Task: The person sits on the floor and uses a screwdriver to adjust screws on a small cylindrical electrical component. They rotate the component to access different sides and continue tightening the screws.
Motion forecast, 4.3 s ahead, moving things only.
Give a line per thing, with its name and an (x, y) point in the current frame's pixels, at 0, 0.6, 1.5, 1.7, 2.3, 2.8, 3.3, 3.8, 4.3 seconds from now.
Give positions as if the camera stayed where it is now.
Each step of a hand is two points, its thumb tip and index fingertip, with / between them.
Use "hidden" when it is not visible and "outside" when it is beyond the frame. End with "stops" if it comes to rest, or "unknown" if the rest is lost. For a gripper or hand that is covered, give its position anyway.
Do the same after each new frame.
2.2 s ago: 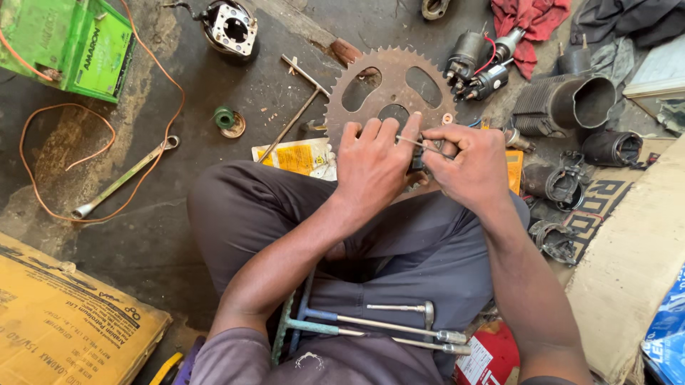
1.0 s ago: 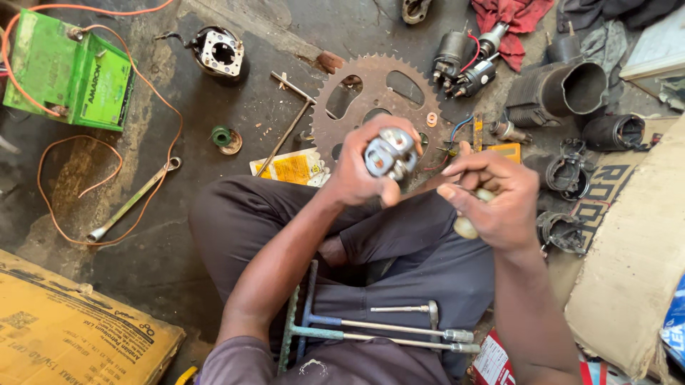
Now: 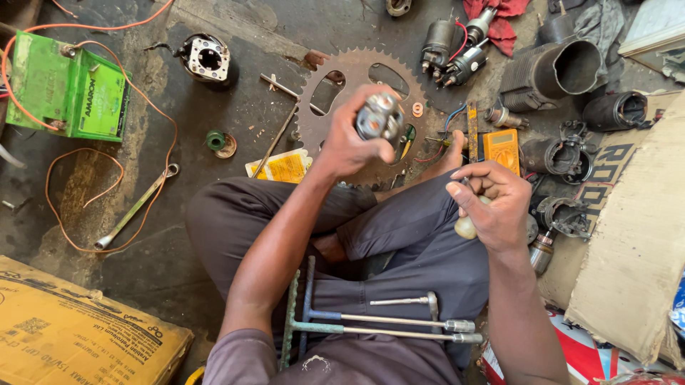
black cylindrical starter solenoid: (379, 120) (391, 155) (389, 153) (393, 153) (390, 152) (391, 152) (391, 151) stops
screwdriver with pale yellow handle: (464, 198) (456, 208) (426, 193) (419, 194) (423, 191) (421, 188) (432, 191) stops
left hand: (394, 159)/(394, 97) (408, 185)/(415, 136) (403, 175)/(409, 133) (408, 173)/(409, 131) (410, 173)/(407, 131) (405, 172)/(410, 132) (408, 171)/(409, 129) (397, 178)/(399, 152) (388, 182)/(388, 107)
right hand: (451, 186)/(456, 177) (455, 210)/(456, 192) (424, 191)/(420, 181) (415, 190)/(415, 185) (427, 194)/(419, 182) (418, 185)/(415, 172) (431, 191)/(428, 175) (431, 182)/(432, 169) (415, 176)/(428, 159)

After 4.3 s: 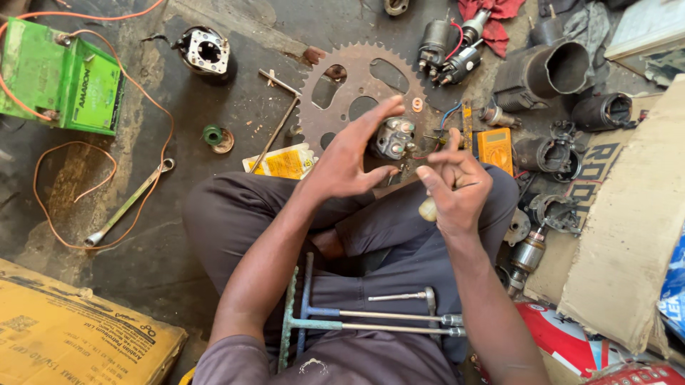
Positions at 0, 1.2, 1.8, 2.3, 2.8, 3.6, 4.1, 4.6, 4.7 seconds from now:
screwdriver with pale yellow handle: (431, 186) (422, 188) (393, 178) (397, 182) (392, 179) (400, 184) (408, 206) (411, 201) (417, 195)
left hand: (393, 174)/(394, 99) (385, 160)/(389, 107) (387, 163)/(386, 109) (388, 158)/(388, 109) (387, 159)/(389, 109) (389, 159)/(387, 105) (376, 191)/(391, 155) (369, 174)/(368, 167) (366, 162)/(364, 157)
right hand: (419, 168)/(431, 152) (424, 189)/(427, 181) (390, 189)/(378, 173) (399, 198)/(386, 187) (376, 196)/(370, 194) (394, 198)/(384, 200) (415, 223)/(406, 226) (417, 235)/(426, 216) (416, 218)/(425, 211)

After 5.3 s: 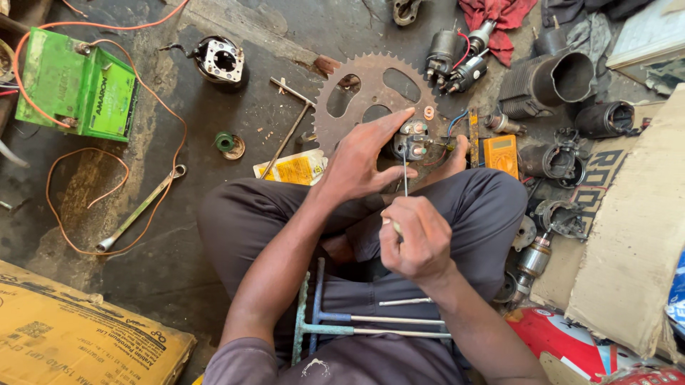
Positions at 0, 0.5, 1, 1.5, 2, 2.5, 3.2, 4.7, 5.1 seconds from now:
black cylindrical starter solenoid: (410, 141) (408, 141) (406, 141) (407, 141) (409, 140) (407, 141) (408, 141) (399, 108) (410, 124)
screwdriver with pale yellow handle: (405, 194) (399, 193) (401, 193) (400, 193) (400, 193) (406, 187) (449, 200) (531, 225) (527, 221)
left hand: (413, 177)/(409, 108) (408, 169)/(407, 111) (405, 167)/(405, 113) (406, 167)/(405, 112) (409, 164)/(406, 113) (406, 165)/(405, 113) (409, 165)/(409, 112) (420, 128)/(395, 75) (423, 137)/(406, 93)
right hand: (390, 216)/(390, 211) (381, 211)/(377, 205) (383, 213)/(384, 209) (380, 215)/(381, 211) (379, 212)/(379, 209) (390, 206)/(394, 202) (439, 224)/(470, 213) (517, 248)/(554, 237) (512, 241)/(546, 228)

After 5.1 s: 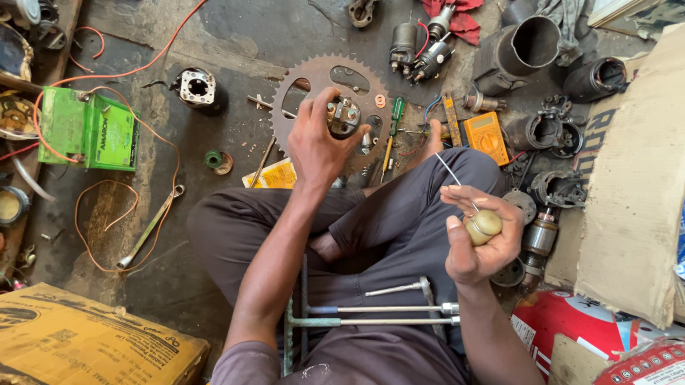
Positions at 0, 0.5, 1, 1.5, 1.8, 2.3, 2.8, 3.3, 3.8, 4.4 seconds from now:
screwdriver with pale yellow handle: (466, 192) (464, 190) (465, 192) (387, 136) (376, 139) (389, 138) (372, 150) (374, 144) (385, 129) (387, 131)
left hand: (367, 128)/(334, 89) (353, 135)/(323, 93) (358, 136)/(336, 89) (359, 131)/(330, 79) (356, 134)/(330, 82) (352, 137)/(335, 91) stops
right hand: (456, 216)/(483, 197) (455, 214)/(482, 195) (455, 215)/(480, 193) (394, 161)/(400, 132) (387, 160)/(393, 140) (395, 139)/(406, 136) (376, 154)/(388, 151) (377, 145)/(388, 149) (387, 128)/(403, 127) (392, 130)/(405, 126)

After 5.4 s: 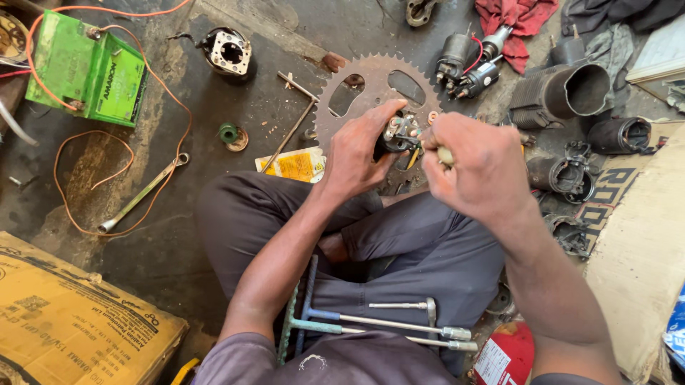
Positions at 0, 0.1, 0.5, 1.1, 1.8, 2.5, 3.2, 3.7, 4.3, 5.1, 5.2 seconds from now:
screwdriver with pale yellow handle: (427, 147) (426, 143) (428, 125) (452, 144) (446, 128) (448, 117) (440, 139) (435, 120) (472, 179) (441, 163) (440, 162)
left hand: (401, 152)/(400, 99) (401, 153)/(400, 99) (402, 155)/(401, 99) (403, 153)/(402, 95) (406, 154)/(403, 96) (405, 153)/(408, 96) (403, 152)/(402, 95) (407, 152)/(407, 93) (412, 136)/(409, 96) (391, 150)/(405, 87) (393, 148)/(405, 85)
right hand: (427, 150)/(436, 144) (427, 147)/(440, 138) (431, 133)/(436, 119) (452, 145)/(459, 142) (451, 124)/(459, 121) (451, 117)/(460, 110) (441, 138)/(445, 136) (439, 119)/(451, 113) (480, 178)/(492, 182) (444, 164)/(453, 169) (444, 165)/(453, 170)

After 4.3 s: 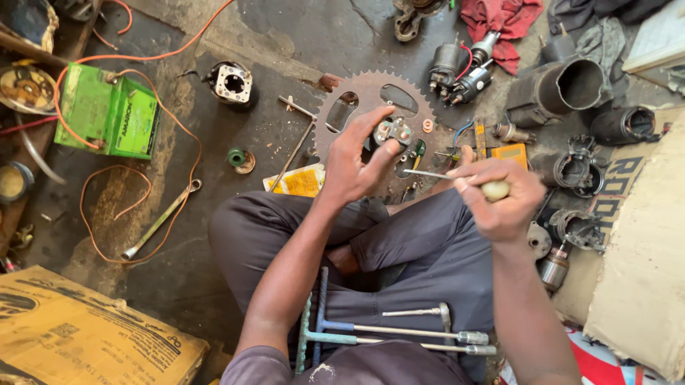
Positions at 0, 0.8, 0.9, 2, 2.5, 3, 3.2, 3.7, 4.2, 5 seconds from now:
screwdriver with pale yellow handle: (457, 180) (425, 168) (423, 166) (443, 152) (458, 148) (417, 122) (410, 131) (405, 122) (403, 122) (449, 157)
left hand: (395, 145)/(388, 108) (377, 159)/(383, 100) (379, 158)/(383, 98) (387, 155)/(393, 140) (380, 153)/(397, 140) (364, 158)/(404, 149) (375, 157)/(396, 160) (319, 155)/(320, 153) (406, 169)/(365, 90) (400, 163)/(395, 112)
right hand: (465, 179)/(476, 180) (428, 168)/(437, 171) (428, 169)/(437, 172) (451, 154)/(465, 154) (469, 150)/(483, 150) (402, 144)/(403, 116) (399, 151)/(394, 123) (397, 143)/(395, 122) (401, 136)/(392, 117) (448, 157)/(458, 158)

